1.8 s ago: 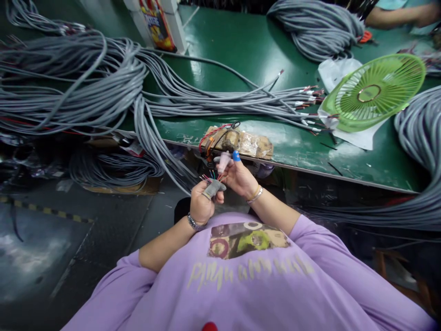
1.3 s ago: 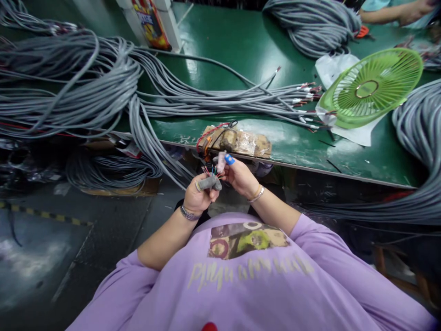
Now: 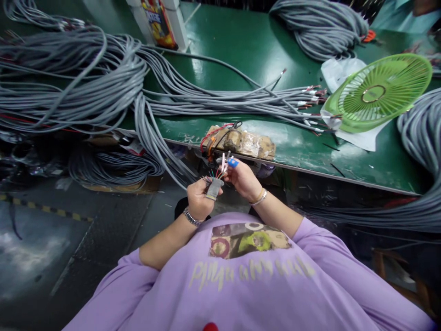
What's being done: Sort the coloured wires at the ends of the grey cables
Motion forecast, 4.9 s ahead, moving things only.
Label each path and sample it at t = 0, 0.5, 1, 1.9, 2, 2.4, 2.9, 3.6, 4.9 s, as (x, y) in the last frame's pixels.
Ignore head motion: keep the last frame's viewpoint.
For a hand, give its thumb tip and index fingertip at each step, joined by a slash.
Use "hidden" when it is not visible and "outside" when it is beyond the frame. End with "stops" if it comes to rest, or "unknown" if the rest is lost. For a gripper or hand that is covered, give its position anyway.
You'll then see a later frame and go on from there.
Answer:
left hand: (218, 184)/(220, 185) (219, 185)/(222, 184) (221, 181)/(222, 187) (230, 194)/(226, 203) (231, 193)/(228, 203) (230, 189)/(229, 197) (227, 188)/(228, 198) (218, 184)/(221, 187) (217, 178)/(219, 185)
right hand: (228, 157)/(224, 165) (231, 147)/(221, 159) (231, 148)/(221, 158) (218, 186)/(221, 185) (218, 186)/(221, 185) (223, 182)/(225, 183) (222, 181)/(223, 181) (231, 158)/(225, 168) (234, 150)/(222, 162)

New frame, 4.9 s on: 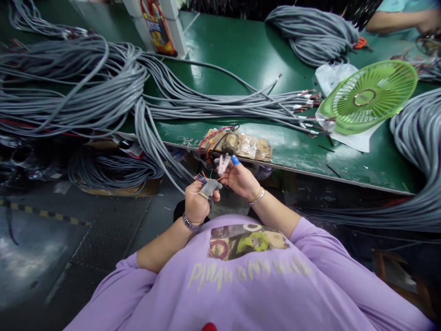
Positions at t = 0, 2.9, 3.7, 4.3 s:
left hand: (215, 180)/(217, 186) (228, 165)/(231, 190) (182, 159)/(185, 165) (183, 157)/(187, 165)
right hand: (231, 152)/(220, 164) (241, 177)/(239, 180) (251, 169)/(247, 171) (269, 133)/(266, 135)

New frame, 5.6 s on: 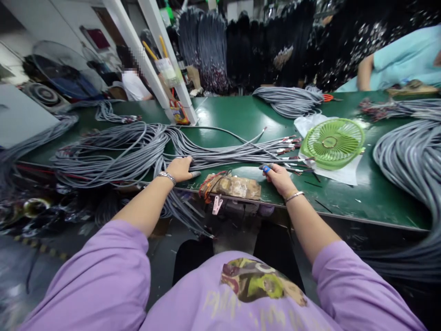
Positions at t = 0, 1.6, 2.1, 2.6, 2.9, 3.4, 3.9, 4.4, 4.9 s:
bunch of grey cables: hidden (141, 124) (140, 172) (138, 259) (194, 242) (205, 239) (185, 240) (174, 244) (194, 236)
left hand: (199, 174)/(192, 165) (153, 137)/(149, 135) unknown
right hand: (263, 168)/(262, 171) (260, 167)/(264, 173) (262, 168)/(263, 171) (262, 169)/(264, 171) (264, 174)/(264, 177) (204, 237)/(210, 232) (216, 228)/(213, 227) (204, 244)/(209, 243) (209, 243)/(218, 237)

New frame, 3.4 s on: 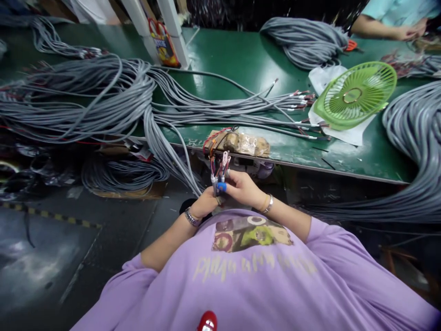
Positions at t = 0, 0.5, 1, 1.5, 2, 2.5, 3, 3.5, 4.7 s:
bunch of grey cables: (216, 191) (195, 192) (184, 196) (202, 190) (206, 190) (196, 188) (196, 186) (202, 182) (200, 185)
left hand: (232, 199)/(225, 200) (208, 187)/(216, 187) (200, 187)/(205, 186) (221, 186)/(222, 188) (225, 189)/(221, 194) (211, 181)/(212, 185) (215, 180)/(213, 186) (223, 180)/(220, 187) (221, 181)/(217, 191)
right hand: (217, 188)/(220, 184) (228, 180)/(222, 180) (215, 195)/(217, 195) (219, 195)/(225, 191) (214, 181)/(220, 180) (216, 184)/(222, 184) (229, 177)/(230, 182) (231, 154)/(227, 165) (228, 152)/(220, 161)

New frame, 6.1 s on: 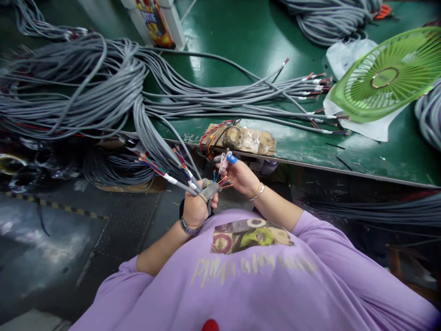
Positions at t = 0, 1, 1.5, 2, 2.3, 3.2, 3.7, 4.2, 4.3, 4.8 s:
bunch of grey cables: (195, 188) (198, 186) (195, 186) (196, 185) (196, 185) (193, 189) (198, 195) (197, 195) (196, 195) (203, 195)
left hand: (217, 184)/(215, 193) (218, 181)/(217, 188) (216, 182)/(214, 188) (216, 180)/(214, 187) (218, 179)/(215, 187) (214, 184)/(213, 191) (216, 190)/(214, 196) (217, 190)/(216, 197) (216, 189)/(215, 197) (224, 192)/(221, 200)
right hand: (228, 151)/(221, 160) (232, 148)/(221, 159) (227, 154)/(224, 163) (227, 153)/(222, 163) (227, 150)/(221, 161) (237, 148)/(226, 163) (215, 184)/(220, 182) (224, 173)/(228, 174) (229, 167)/(232, 168) (219, 184)/(224, 184)

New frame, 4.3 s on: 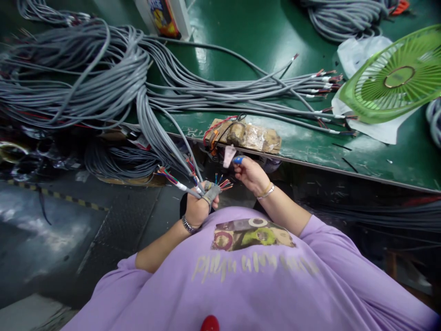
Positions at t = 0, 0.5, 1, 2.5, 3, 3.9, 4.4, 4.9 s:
bunch of grey cables: (198, 190) (205, 190) (203, 184) (197, 181) (201, 187) (195, 186) (202, 177) (201, 182)
left hand: (218, 185)/(217, 193) (226, 189)/(222, 196) (226, 184)/(223, 189) (219, 178)/(217, 181) (220, 183)/(218, 187) (214, 179)/(214, 184) (225, 174)/(224, 178) (225, 178)/(223, 181)
right hand: (232, 163)/(235, 165) (222, 180)/(226, 180) (228, 177)/(225, 179) (233, 147)/(225, 163) (218, 179)/(225, 179) (234, 153)/(229, 166) (236, 142)/(224, 158) (237, 141)/(225, 158)

